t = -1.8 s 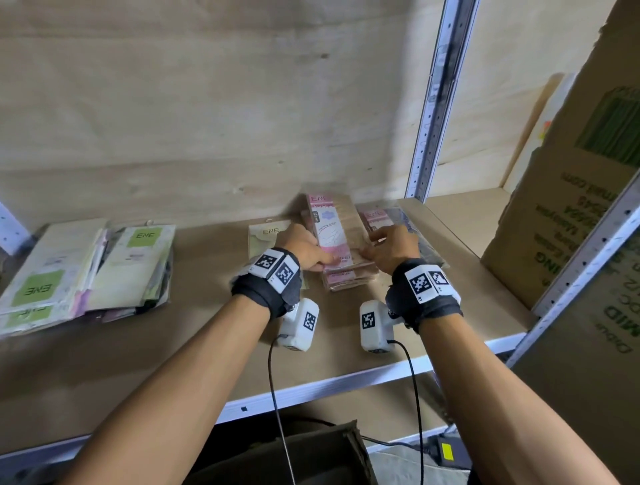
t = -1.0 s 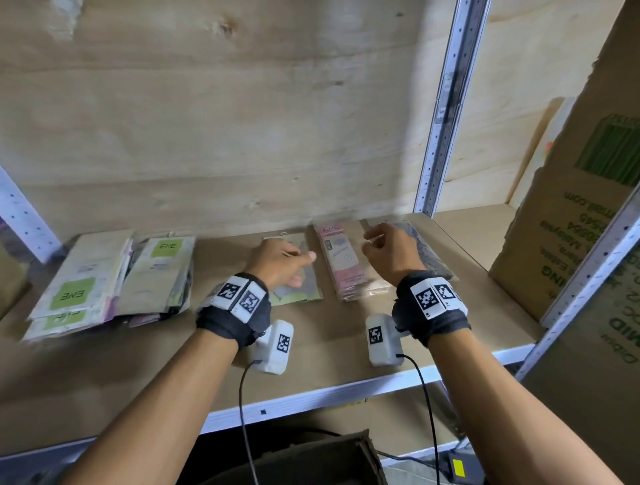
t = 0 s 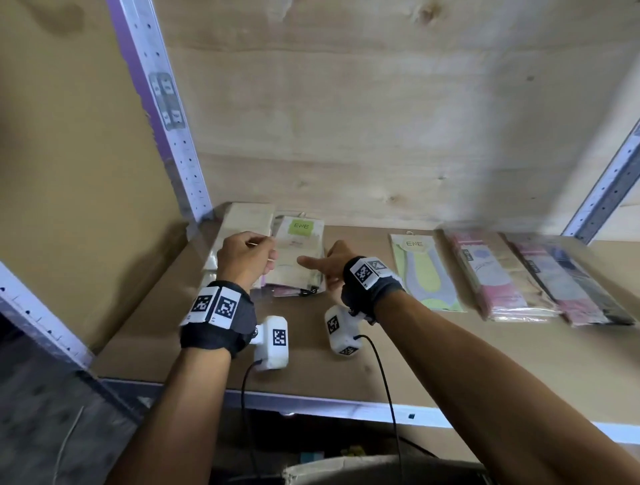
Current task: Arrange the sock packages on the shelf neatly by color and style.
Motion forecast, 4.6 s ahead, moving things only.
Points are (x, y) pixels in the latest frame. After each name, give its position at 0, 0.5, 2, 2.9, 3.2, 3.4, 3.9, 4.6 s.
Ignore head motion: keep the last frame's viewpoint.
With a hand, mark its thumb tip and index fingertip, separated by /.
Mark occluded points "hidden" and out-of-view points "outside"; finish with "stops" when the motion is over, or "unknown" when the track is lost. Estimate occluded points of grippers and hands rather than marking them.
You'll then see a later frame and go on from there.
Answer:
green package with white sock: (297, 251) (328, 258) (414, 294) (434, 273) (433, 269) (439, 266) (426, 268) (427, 269)
left hand: (271, 237)/(273, 242) (289, 245)/(288, 247) (379, 255)/(377, 269) (401, 257)/(387, 291) (408, 258)/(397, 289) (416, 285)/(410, 267) (410, 288)/(404, 278) (414, 286)/(408, 277)
right hand: (293, 261)/(321, 261) (343, 273)/(347, 269) (450, 278)/(434, 298) (468, 269)/(474, 302) (466, 264)/(456, 291) (469, 256)/(460, 278) (450, 288)/(454, 281) (448, 292)/(451, 287)

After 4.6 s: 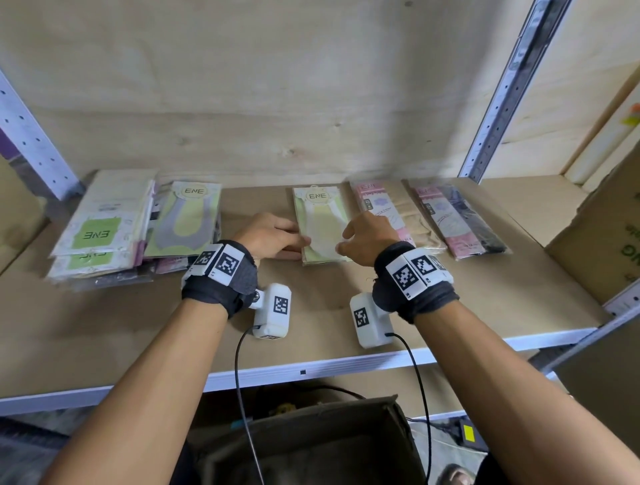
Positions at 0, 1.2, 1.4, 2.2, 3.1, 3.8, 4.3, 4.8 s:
green package with gray sock: (185, 218) (195, 224) (220, 229) (265, 283) (295, 223) (302, 223) (290, 233) (313, 226)
left hand: (310, 242)/(308, 233) (146, 204)/(150, 214) (173, 216)/(175, 220) (211, 195)/(215, 218) (257, 203)/(264, 241) (275, 207)/(271, 244) (245, 197)/(257, 224) (296, 258)/(292, 228)
right hand: (344, 244)/(350, 238) (210, 248)/(234, 239) (248, 247)/(259, 234) (290, 258)/(310, 286) (334, 208)/(318, 229) (338, 209)/(328, 241) (325, 222)/(317, 244) (341, 208)/(338, 230)

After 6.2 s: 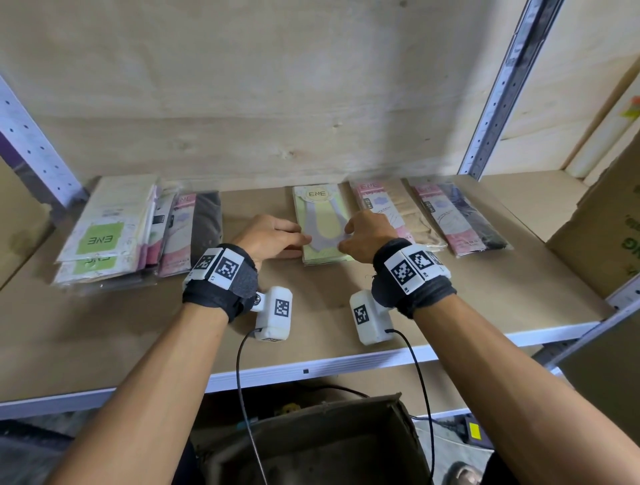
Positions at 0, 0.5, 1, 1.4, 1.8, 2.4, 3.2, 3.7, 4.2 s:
pink-label black stocking package: (191, 232) (191, 232) (191, 232) (183, 230) (228, 244) (295, 278) (298, 268) (281, 262) (284, 258)
left hand: (311, 241)/(303, 232) (256, 218)/(257, 213) (154, 215)/(156, 212) (139, 215)/(144, 211) (179, 204)/(169, 207) (226, 213)/(230, 230) (220, 206)/(222, 236) (200, 169)/(204, 217) (208, 163)/(224, 206)
right hand: (347, 241)/(351, 231) (322, 229)/(315, 229) (212, 242)/(225, 243) (203, 248)/(222, 243) (268, 255)/(266, 248) (327, 248)/(338, 271) (323, 238)/(341, 257) (314, 235)/(335, 257) (318, 237)/(339, 259)

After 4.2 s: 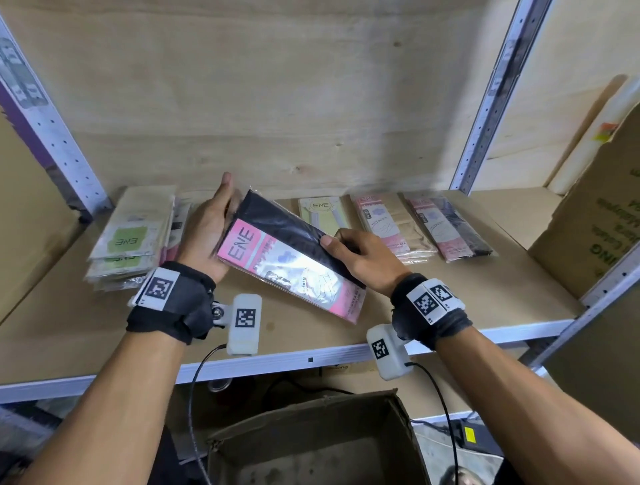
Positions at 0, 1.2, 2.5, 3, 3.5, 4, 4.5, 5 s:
pink-label black stocking package: (294, 255) (302, 219) (297, 223) (312, 229) (362, 199) (458, 203) (454, 222) (448, 223)
left hand: (232, 174)/(245, 209) (270, 203)/(285, 227) (297, 249)/(296, 233) (302, 265)/(298, 231) (353, 234)/(353, 210) (456, 231)/(440, 216) (454, 236)/(438, 222) (352, 206)/(356, 215)
right hand: (323, 239)/(341, 260) (335, 213)/(321, 237) (320, 255)/(329, 252) (331, 259)/(337, 256) (383, 225)/(397, 220) (490, 223)/(493, 216) (483, 246)/(484, 241) (449, 213)/(444, 213)

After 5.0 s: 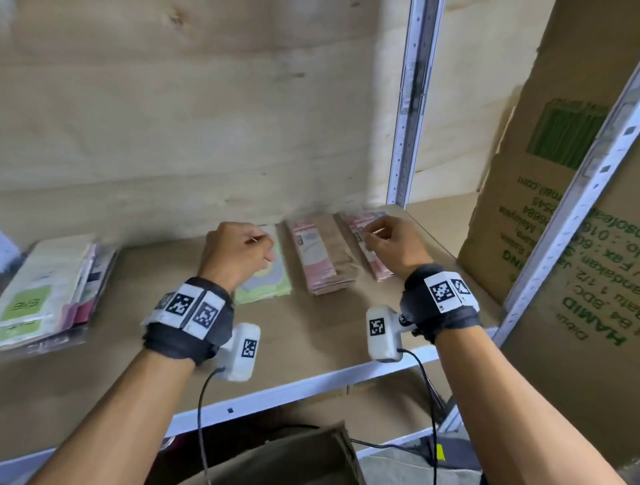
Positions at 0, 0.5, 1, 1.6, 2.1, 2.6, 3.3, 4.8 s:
green package with pink sock: (43, 278) (43, 278) (43, 278) (116, 286) (180, 265) (216, 310) (240, 293) (236, 323)
left hand: (268, 239)/(272, 247) (118, 278)/(121, 285) outside (46, 324)/(57, 281) (128, 273)/(121, 291) (113, 249)/(134, 262) (177, 261)/(196, 289) (173, 260)/(188, 291)
right hand: (367, 234)/(363, 235) (202, 286)/(200, 289) (55, 277)/(84, 289) (113, 294)/(124, 296) (178, 240)/(183, 259) (212, 298)/(226, 313) (242, 284)/(246, 298) (231, 271)/(229, 288)

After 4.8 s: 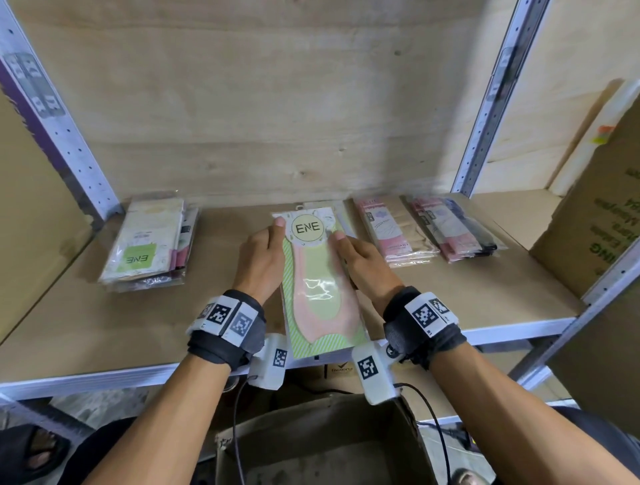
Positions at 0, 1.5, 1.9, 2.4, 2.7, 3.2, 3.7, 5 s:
green package with pink sock: (318, 283) (332, 232) (331, 231) (330, 226) stops
green package with beige sock: (145, 238) (145, 238) (145, 238) (145, 238) (145, 238) (140, 236) (205, 231) (305, 248)
left hand: (277, 216)/(280, 248) (320, 244)/(317, 240) (320, 244)/(315, 240) (274, 223)/(272, 219) (164, 217)/(168, 214) (128, 240)/(131, 244) (177, 253)/(187, 229) (269, 214)/(275, 249)
right hand: (333, 231)/(321, 249) (354, 243)/(349, 238) (354, 244)/(348, 238) (342, 232)/(336, 228) (278, 242)/(270, 243) (168, 252)/(175, 247) (229, 230)/(228, 223) (331, 232)/(326, 253)

